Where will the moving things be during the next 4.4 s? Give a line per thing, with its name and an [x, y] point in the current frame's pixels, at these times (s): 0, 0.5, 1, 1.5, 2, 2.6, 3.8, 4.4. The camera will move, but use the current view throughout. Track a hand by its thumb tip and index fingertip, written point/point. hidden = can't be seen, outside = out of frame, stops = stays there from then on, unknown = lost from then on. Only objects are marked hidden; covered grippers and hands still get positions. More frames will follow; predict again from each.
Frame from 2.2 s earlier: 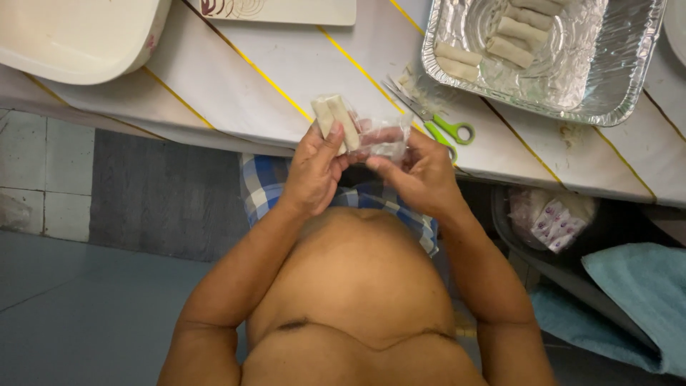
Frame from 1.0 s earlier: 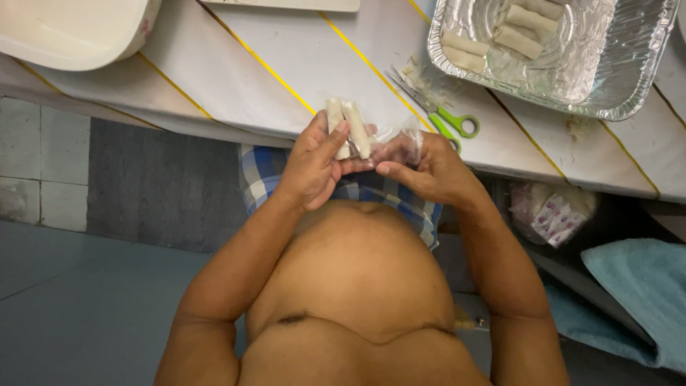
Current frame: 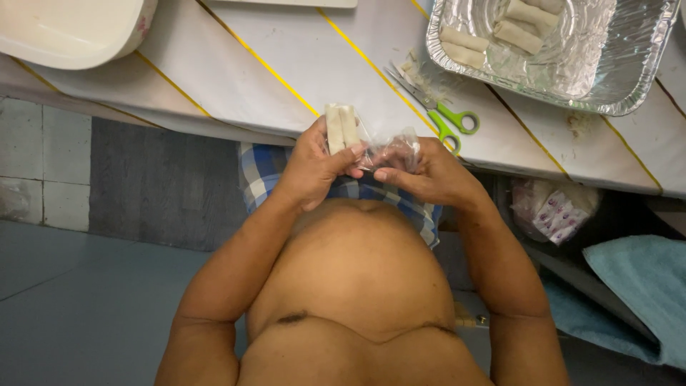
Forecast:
clear plastic bag with spring rolls: [358, 137] [361, 140] [364, 146] [364, 144] [364, 139] [348, 100] [349, 111] [344, 110]
left hand: [362, 147]/[354, 125] [348, 126]/[359, 128] [353, 128]/[359, 130] [368, 156]/[358, 135] [367, 147]/[358, 134] [348, 113]/[345, 73] [345, 127]/[341, 96] [347, 127]/[340, 82]
right hand: [373, 175]/[372, 165] [372, 179]/[369, 168] [381, 186]/[379, 173] [372, 191]/[373, 174] [386, 172]/[381, 143] [378, 114]/[370, 107] [387, 121]/[375, 132] [392, 116]/[379, 130]

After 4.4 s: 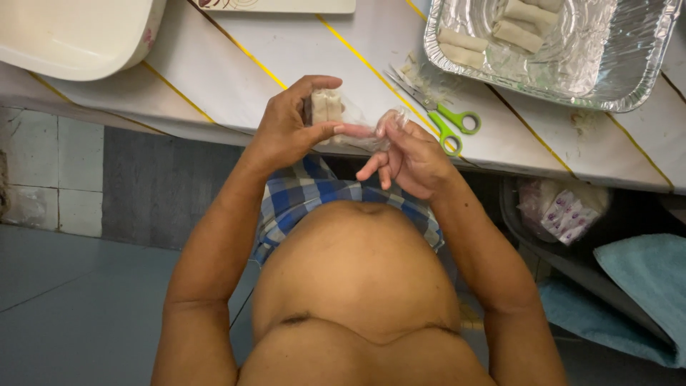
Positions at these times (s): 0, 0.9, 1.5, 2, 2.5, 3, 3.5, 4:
clear plastic bag with spring rolls: [342, 114] [335, 99] [347, 96] [353, 75] [367, 63] stops
left hand: [344, 130]/[336, 86] [329, 120]/[315, 49] [328, 118]/[323, 64] [326, 91]/[312, 54] [325, 72]/[311, 45] [321, 68]/[308, 48] [323, 68]/[307, 44] [371, 19]/outside
right hand: [389, 118]/[376, 132] [368, 134]/[374, 98] [376, 168]/[368, 140] [534, 106]/[550, 73] [624, 45]/[649, 17] [588, 35]/[605, 6] [555, 22]/[561, 1] [548, 23]/[563, 2]

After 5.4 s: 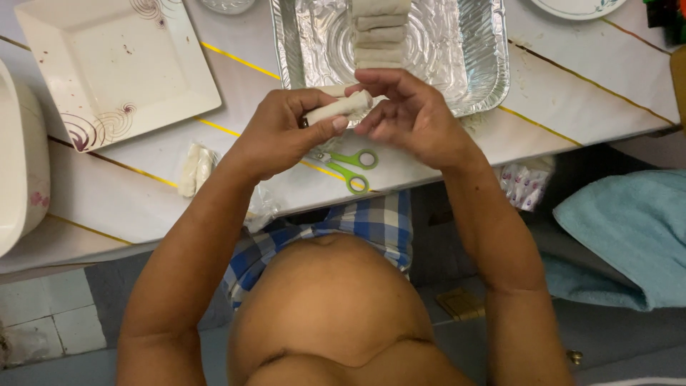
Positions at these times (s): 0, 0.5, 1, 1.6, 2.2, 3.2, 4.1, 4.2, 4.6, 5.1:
white spring roll: [338, 108] [341, 126] [337, 128] [337, 127] [339, 132] [338, 132] [341, 133] [341, 133] [342, 134] [344, 145]
left hand: [345, 122]/[355, 109] [345, 146]/[344, 102] [337, 139]/[336, 114] [335, 135]/[340, 114] [339, 135]/[345, 119] [336, 140]/[339, 120] [337, 145]/[336, 117] [336, 143]/[333, 118] [336, 144]/[338, 119] [341, 157]/[341, 140]
right hand: [367, 134]/[361, 75] [352, 135]/[350, 106] [348, 135]/[349, 109] [348, 152]/[359, 101] [351, 141]/[355, 117] [352, 142]/[354, 120] [356, 141]/[360, 120] [353, 149]/[362, 113] [357, 141]/[359, 118] [357, 152]/[358, 130]

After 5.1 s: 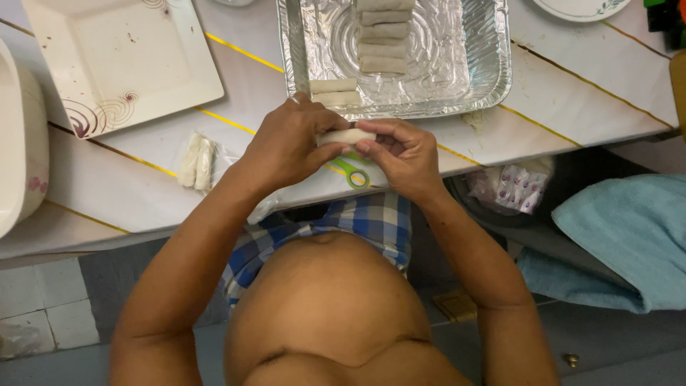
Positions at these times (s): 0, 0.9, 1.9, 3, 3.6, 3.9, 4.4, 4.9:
white spring roll: [346, 137] [349, 57] [347, 59] [344, 66] [360, 54] [366, 97] [365, 114] [372, 113]
white spring roll: [383, 64] [383, 64] [387, 68] [396, 72] stops
left hand: [344, 148]/[344, 131] [347, 63]/[341, 48] [335, 65]/[334, 60] [338, 77]/[346, 57] [366, 62]/[347, 57] [384, 93]/[378, 102] [383, 109]/[379, 125] [376, 139]/[385, 105]
right hand: [359, 144]/[361, 122] [429, 81]/[446, 48] [398, 80]/[404, 62] [412, 88]/[418, 61] [408, 104]/[420, 63] [397, 122]/[412, 61] [380, 126]/[390, 88] [385, 119]/[392, 104]

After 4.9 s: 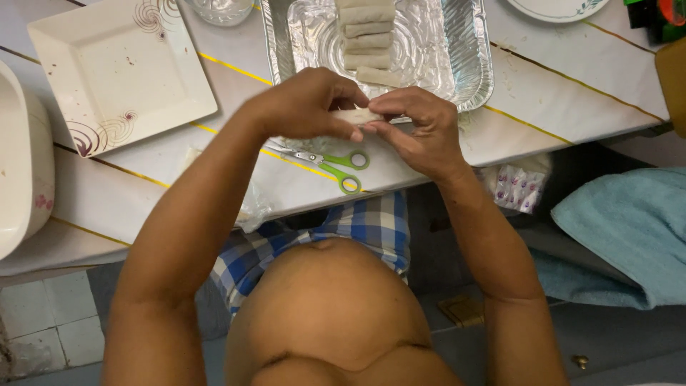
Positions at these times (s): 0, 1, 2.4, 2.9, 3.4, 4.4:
white spring roll: [355, 117] [326, 134] [184, 125] [153, 127] [158, 126] [206, 123]
left hand: [360, 141]/[369, 109] [339, 144]/[340, 117] [194, 131]/[180, 113] [163, 133]/[148, 113] [169, 132]/[150, 111] [211, 132]/[204, 108]
right hand: [366, 122]/[371, 107] [341, 138]/[345, 122] [223, 34]/outside [210, 37]/[222, 6] [209, 24]/[215, 5] [212, 143]/[197, 107]

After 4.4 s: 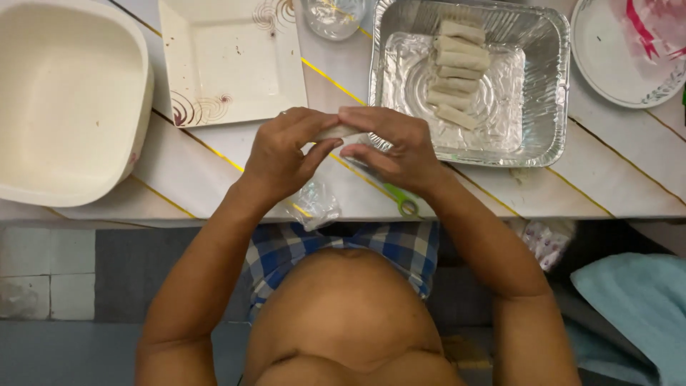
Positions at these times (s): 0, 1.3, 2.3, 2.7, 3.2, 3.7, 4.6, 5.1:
white spring roll: [341, 131] [350, 157] [350, 163] [352, 165] [353, 164] [370, 175] [441, 104] [439, 106]
left hand: [336, 138]/[342, 117] [361, 165]/[363, 131] [360, 172]/[358, 137] [360, 172]/[363, 155] [355, 170]/[356, 153] [374, 180]/[376, 166] [443, 108]/[439, 103] [437, 108]/[433, 104]
right hand: [342, 149]/[343, 116] [364, 168]/[362, 155] [362, 176]/[370, 141] [360, 180]/[372, 149] [371, 184]/[393, 144] [384, 184]/[396, 159] [486, 132]/[503, 106] [471, 135]/[482, 114]

